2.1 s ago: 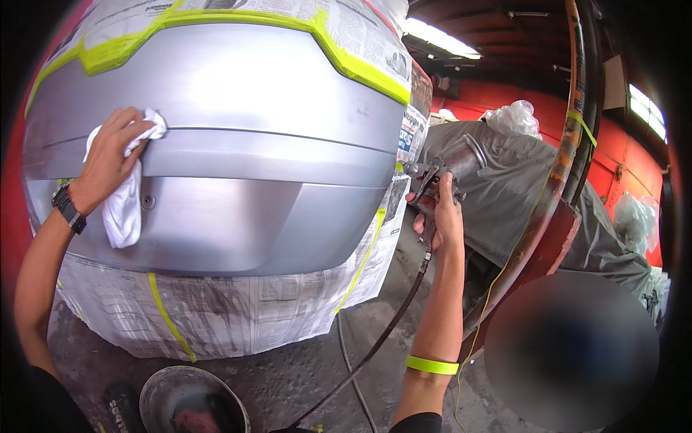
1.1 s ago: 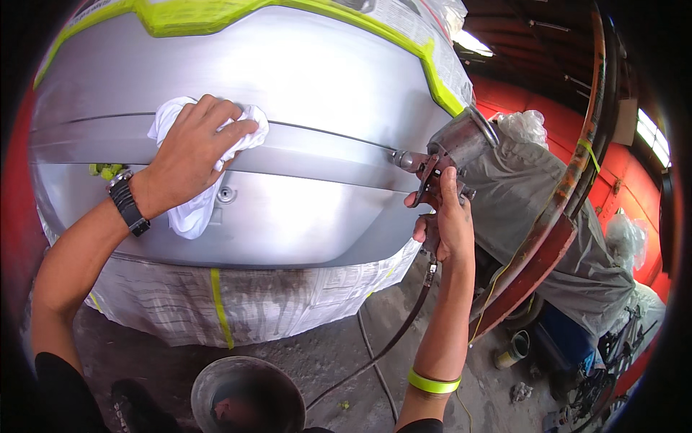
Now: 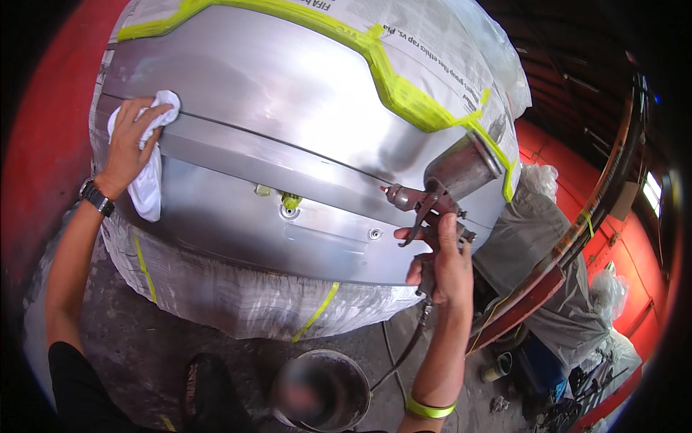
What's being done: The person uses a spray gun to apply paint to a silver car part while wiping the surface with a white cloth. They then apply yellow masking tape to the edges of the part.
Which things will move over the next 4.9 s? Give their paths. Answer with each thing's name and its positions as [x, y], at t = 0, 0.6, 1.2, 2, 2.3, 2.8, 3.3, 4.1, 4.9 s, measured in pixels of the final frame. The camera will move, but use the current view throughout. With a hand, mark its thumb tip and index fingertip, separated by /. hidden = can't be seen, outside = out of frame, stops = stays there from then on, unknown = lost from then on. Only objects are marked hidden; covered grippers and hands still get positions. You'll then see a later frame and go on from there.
white cloth: [145, 155] [198, 134] [409, 169] [126, 141] [134, 166] [133, 185] [135, 187] [127, 168] [163, 124]
metal spray gun with air hose: [438, 206] [494, 241] [472, 271] [400, 200] [351, 170] [235, 128] [136, 96] [113, 86] [291, 220]
yellow masking tape roll: [430, 408] outside outside [380, 416] [350, 414] [280, 399] [214, 369] [211, 330] [283, 430]
left hand: [150, 129]/[165, 104] [225, 137]/[251, 102] [416, 212]/[436, 195] [141, 110]/[146, 80] [138, 136]/[126, 110] [143, 161]/[125, 135] [150, 161]/[131, 133] [134, 136]/[122, 120] [208, 117]/[208, 76]
right hand: [457, 208]/[425, 209] [514, 235]/[482, 239] [486, 279]/[450, 271] [407, 201]/[380, 213] [353, 173]/[332, 184] [223, 128]/[226, 160] [123, 105]/[133, 144] [99, 97]/[115, 120] [271, 241]/[266, 243]

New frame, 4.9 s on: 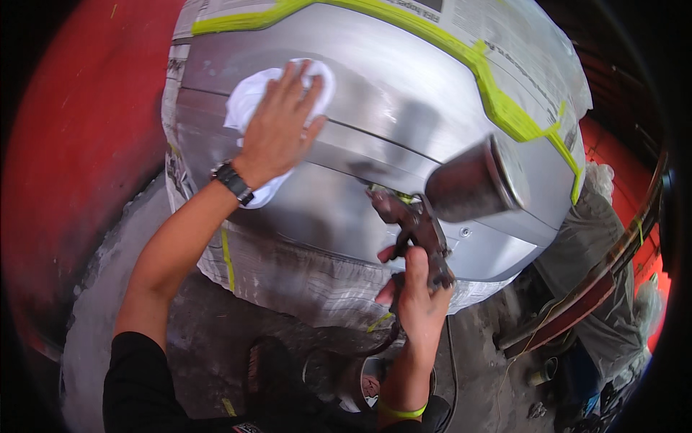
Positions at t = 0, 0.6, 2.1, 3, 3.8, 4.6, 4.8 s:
white cloth: [270, 119] [313, 84] [380, 228] [357, 243] [393, 237] [242, 229] [216, 210]
metal spray gun with air hose: [424, 222] [460, 267] [463, 342] [444, 357] [440, 355] [454, 336] [453, 334]
yellow masking tape roll: [402, 410] hidden outside outside outside hidden hidden
left hand: [320, 115]/[319, 74] [383, 93]/[401, 58] [400, 254]/[416, 231] [369, 258]/[385, 261] [386, 263]/[398, 265] [252, 207]/[226, 188] [212, 181]/[190, 168]
right hand: [411, 241]/[395, 241] [461, 293]/[442, 281] [466, 355]/[443, 347] [445, 366]/[424, 365] [437, 370]/[420, 367] [427, 355]/[437, 344] [427, 351]/[428, 339]

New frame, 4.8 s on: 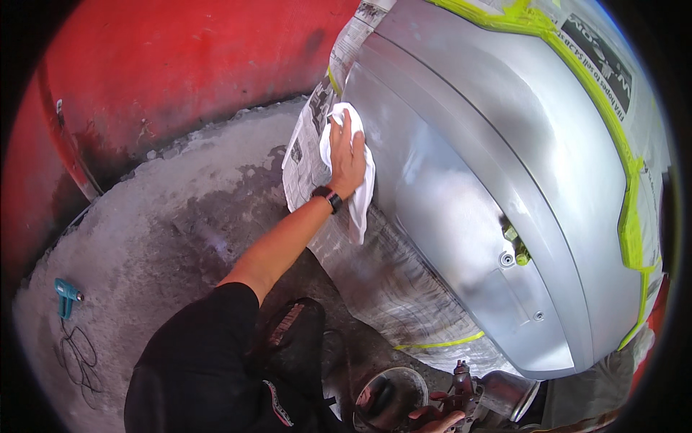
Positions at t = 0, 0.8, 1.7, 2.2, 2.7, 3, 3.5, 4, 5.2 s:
white cloth: [349, 162] [437, 149] [431, 71] [489, 149] [571, 267] [531, 262] [502, 265] [493, 222] [505, 264]
metal spray gun with air hose: [471, 398] [496, 331] [535, 287] [540, 345] [524, 393] [544, 390] [541, 379] [537, 377] [528, 381]
yellow masking tape roll: hidden hidden hidden outside outside outside [474, 432] [469, 432] outside
left hand: [362, 135]/[346, 112] [481, 138]/[482, 104] [474, 61]/[455, 26] [525, 191]/[547, 163] [551, 305]/[571, 308] [525, 290]/[551, 301] [517, 271]/[536, 260] [494, 213]/[524, 230] [522, 260]/[531, 229]
right hand: [442, 400]/[449, 389] [492, 357]/[476, 333] [535, 313]/[514, 285] [535, 359]/[523, 342] [522, 399]/[514, 384] [540, 395]/[528, 383] [542, 388]/[528, 372] [537, 389]/[529, 369] [536, 383]/[529, 365]

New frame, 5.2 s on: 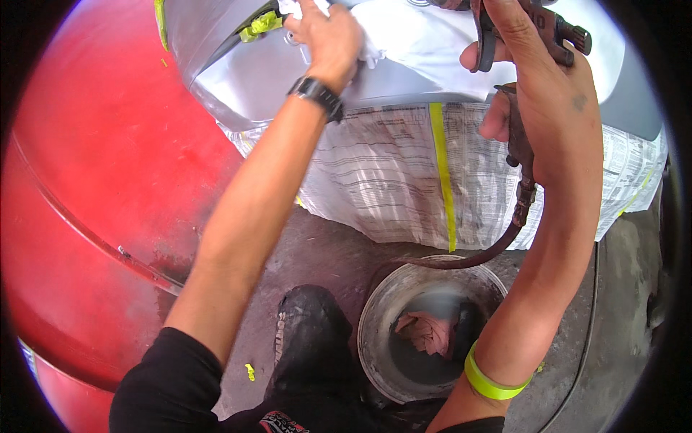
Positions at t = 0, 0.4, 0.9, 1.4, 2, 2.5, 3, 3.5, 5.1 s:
white cloth: [351, 32] [457, 72] [396, 46] [439, 77] [397, 60] [389, 58] [313, 111] [252, 127] [218, 385]
metal spray gun with air hose: [524, 22] [553, 30] [585, 43] [624, 67] hidden hidden outside [188, 94] [191, 397]
yellow masking tape roll: [496, 380] [521, 388] [554, 380] [569, 384] [576, 394] [569, 413] [514, 419] [251, 364] [319, 332]
left hand: [327, 9]/outside outside [328, 1]/[289, 4] [413, 0]/outside outside [424, 50]/[410, 5] [329, 86]/[304, 63] [248, 104]/[225, 97] [220, 395]/[217, 396]
right hand: outside/[467, 7] [533, 5]/[505, 30] [560, 34]/[528, 53] [585, 56]/[547, 72] [587, 79]/[547, 89] [608, 89]/[570, 97] [508, 57]/[492, 76] [220, 79]/[267, 92] [297, 276]/[311, 262]

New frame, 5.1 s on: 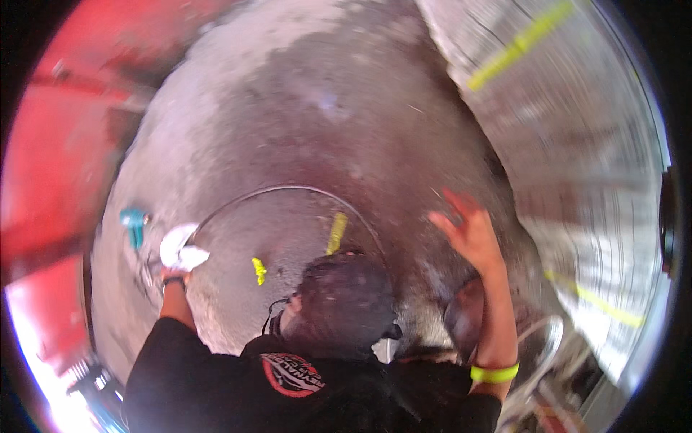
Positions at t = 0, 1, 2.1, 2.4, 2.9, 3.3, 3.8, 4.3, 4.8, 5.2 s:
white cloth: [182, 249] [247, 208] [416, 366] [426, 352] [431, 344] [420, 360] [414, 372] hidden hidden hidden
yellow masking tape roll: [494, 373] [523, 384] outside outside outside outside outside outside outside [523, 321]
left hand: [185, 266]/[180, 264] [213, 187]/[245, 177] [439, 330]/[446, 329] [422, 328]/[442, 331] [417, 338]/[427, 338] [425, 341]/[434, 340] [430, 354]/[434, 350] [434, 357]/[447, 352] [501, 339]/[524, 300] [506, 345]/[528, 297]
right hand: [432, 218]/[446, 194] [394, 233]/[403, 155] [429, 330]/[435, 322] [433, 335]/[436, 325] [417, 343]/[439, 337] [416, 355]/[424, 346] [415, 356]/[416, 339] [420, 325]/[445, 305] [540, 243]/[548, 231] [424, 29]/[436, 43]

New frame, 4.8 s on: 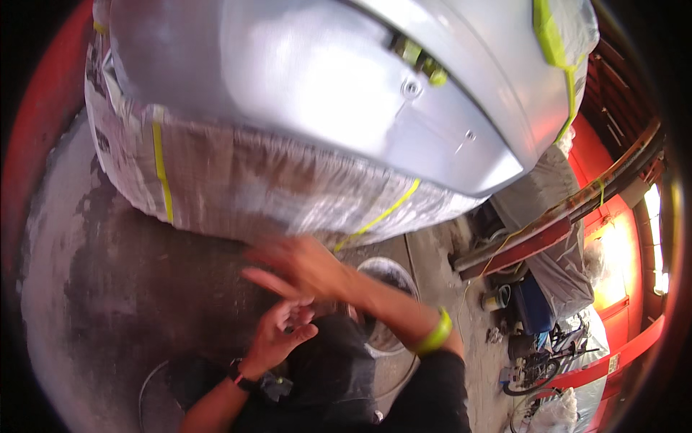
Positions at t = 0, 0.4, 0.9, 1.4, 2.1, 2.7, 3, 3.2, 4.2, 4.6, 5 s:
yellow masking tape roll: [435, 333] [315, 307] [340, 332] [337, 323] [381, 301] [373, 314] [369, 311] [363, 311] [347, 315] [272, 267] [321, 262]
left hand: [316, 329]/[306, 297] [318, 330]/[306, 293] [349, 338]/[331, 311] [350, 329]/[327, 301] [397, 317]/[370, 268] [386, 317]/[359, 278] [379, 319]/[356, 283] [371, 318]/[352, 285] [338, 305]/[353, 308] [261, 269]/[268, 266] [340, 302]/[294, 243]
right hand: [254, 277]/[258, 262] [114, 243]/[126, 236] [230, 215]/[237, 232] [234, 186]/[226, 201] [408, 80]/[404, 60] [361, 128]/[344, 122] [241, 178]/[241, 196] [218, 219]/[224, 231] [270, 271]/[278, 273] [247, 268]/[237, 265] [329, 267]/[307, 267]

